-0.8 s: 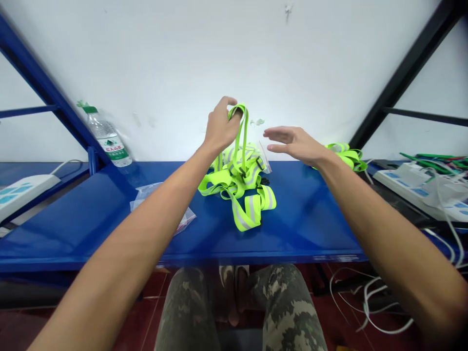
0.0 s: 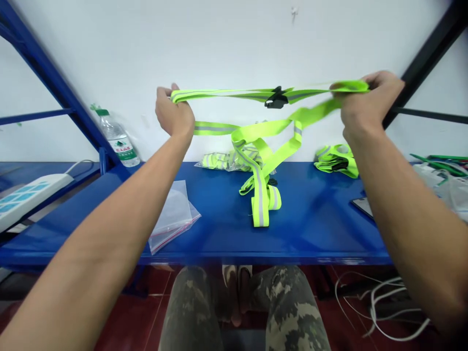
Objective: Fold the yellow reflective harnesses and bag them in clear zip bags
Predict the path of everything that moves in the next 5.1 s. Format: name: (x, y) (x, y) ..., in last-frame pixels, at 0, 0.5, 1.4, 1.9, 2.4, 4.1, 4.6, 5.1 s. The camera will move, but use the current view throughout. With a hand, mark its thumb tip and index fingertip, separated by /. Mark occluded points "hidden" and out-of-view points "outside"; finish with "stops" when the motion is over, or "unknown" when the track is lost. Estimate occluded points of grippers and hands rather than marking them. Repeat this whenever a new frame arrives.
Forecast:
yellow reflective harness with black buckle: (265, 141) (271, 165) (299, 139) (276, 168) (257, 169) (247, 146) (251, 146) (273, 153)
left hand: (173, 88)/(177, 99) (278, 148)/(277, 141) (197, 129)/(194, 126) (270, 163)/(270, 150) (252, 112)/(260, 94) (238, 83)/(244, 91) unknown
right hand: (335, 82)/(347, 83) (269, 126)/(269, 112) (325, 94)/(334, 99) (271, 107)/(270, 127) (267, 172)/(264, 166) (263, 151)/(261, 129) (244, 146)/(243, 130) (262, 112)/(263, 115)

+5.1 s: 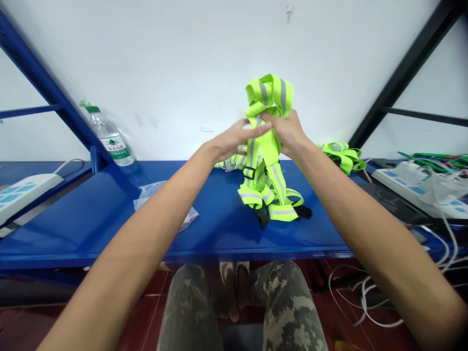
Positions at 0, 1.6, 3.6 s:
yellow reflective harness with black buckle: (268, 151) (257, 181) (256, 178)
left hand: (273, 127)/(264, 128) (239, 148)/(236, 155) (273, 182)/(263, 158)
right hand: (257, 111)/(258, 114) (281, 196)/(284, 187) (268, 147)/(273, 147)

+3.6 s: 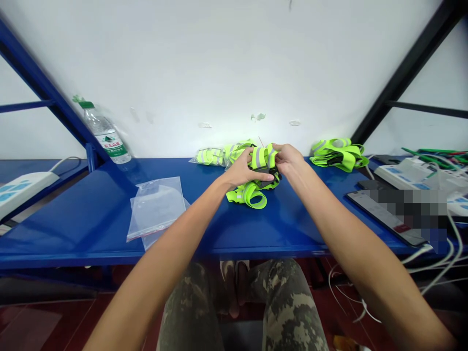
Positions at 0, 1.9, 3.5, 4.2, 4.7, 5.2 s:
right hand: (268, 143)/(273, 143) (263, 122)/(269, 125) (280, 167)/(276, 152) (276, 127)/(281, 122) (287, 145)/(287, 140) (285, 162)/(283, 147)

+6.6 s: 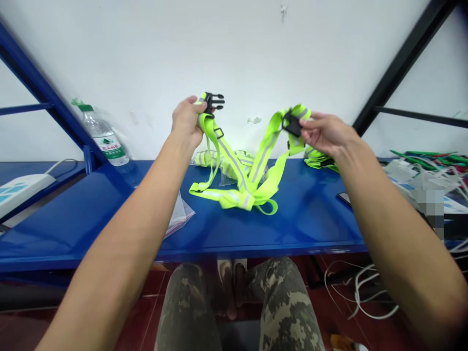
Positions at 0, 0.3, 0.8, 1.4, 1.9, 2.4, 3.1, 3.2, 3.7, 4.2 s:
yellow reflective harness with black buckle: (249, 175) (254, 167) (256, 173) (254, 173) (250, 180) (251, 180) (253, 183) stops
left hand: (210, 102)/(198, 92) (230, 118)/(221, 102) (248, 143)/(238, 131) (241, 154)/(231, 141) (234, 157)/(226, 152) (233, 157)/(227, 151) (233, 156)/(227, 150) (235, 157)/(229, 151) (241, 161)/(236, 154) (244, 163)/(240, 157)
right hand: (297, 128)/(301, 116) (281, 126)/(290, 107) (257, 149)/(267, 129) (260, 146)/(262, 140) (245, 171)/(245, 155) (247, 171)/(249, 153) (252, 161)/(260, 172) (253, 161)/(261, 172) (252, 163)/(257, 174) (251, 163)/(256, 174)

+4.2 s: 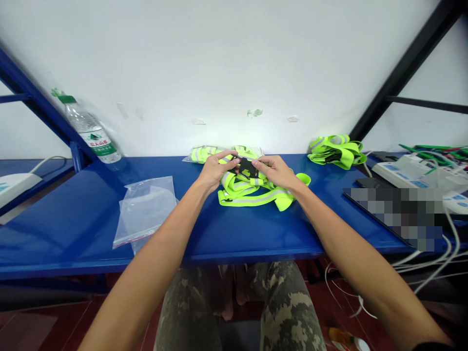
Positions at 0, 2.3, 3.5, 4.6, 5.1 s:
yellow reflective harness with black buckle: (256, 184) (261, 142) (247, 170) (258, 159) (264, 165)
right hand: (251, 161)/(256, 172) (319, 97)/(315, 90) (268, 159)/(260, 152) (305, 142)/(310, 127) (306, 104)/(305, 105)

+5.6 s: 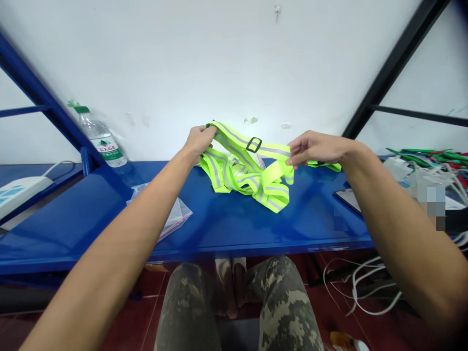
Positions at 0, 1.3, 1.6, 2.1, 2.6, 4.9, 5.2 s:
yellow reflective harness with black buckle: (250, 171) (259, 188) (259, 189) (259, 189) (270, 184) (246, 174) (249, 166)
left hand: (220, 131)/(214, 136) (254, 175)/(251, 153) (251, 175)/(254, 157) (253, 177)/(257, 156) (260, 183)/(257, 160) (253, 115)/(247, 120) (251, 142)/(252, 131)
right hand: (288, 165)/(291, 160) (267, 165)/(258, 157) (267, 167)/(258, 159) (270, 166)/(260, 161) (269, 113)/(270, 113) (249, 157)/(251, 155) (261, 114)/(264, 112)

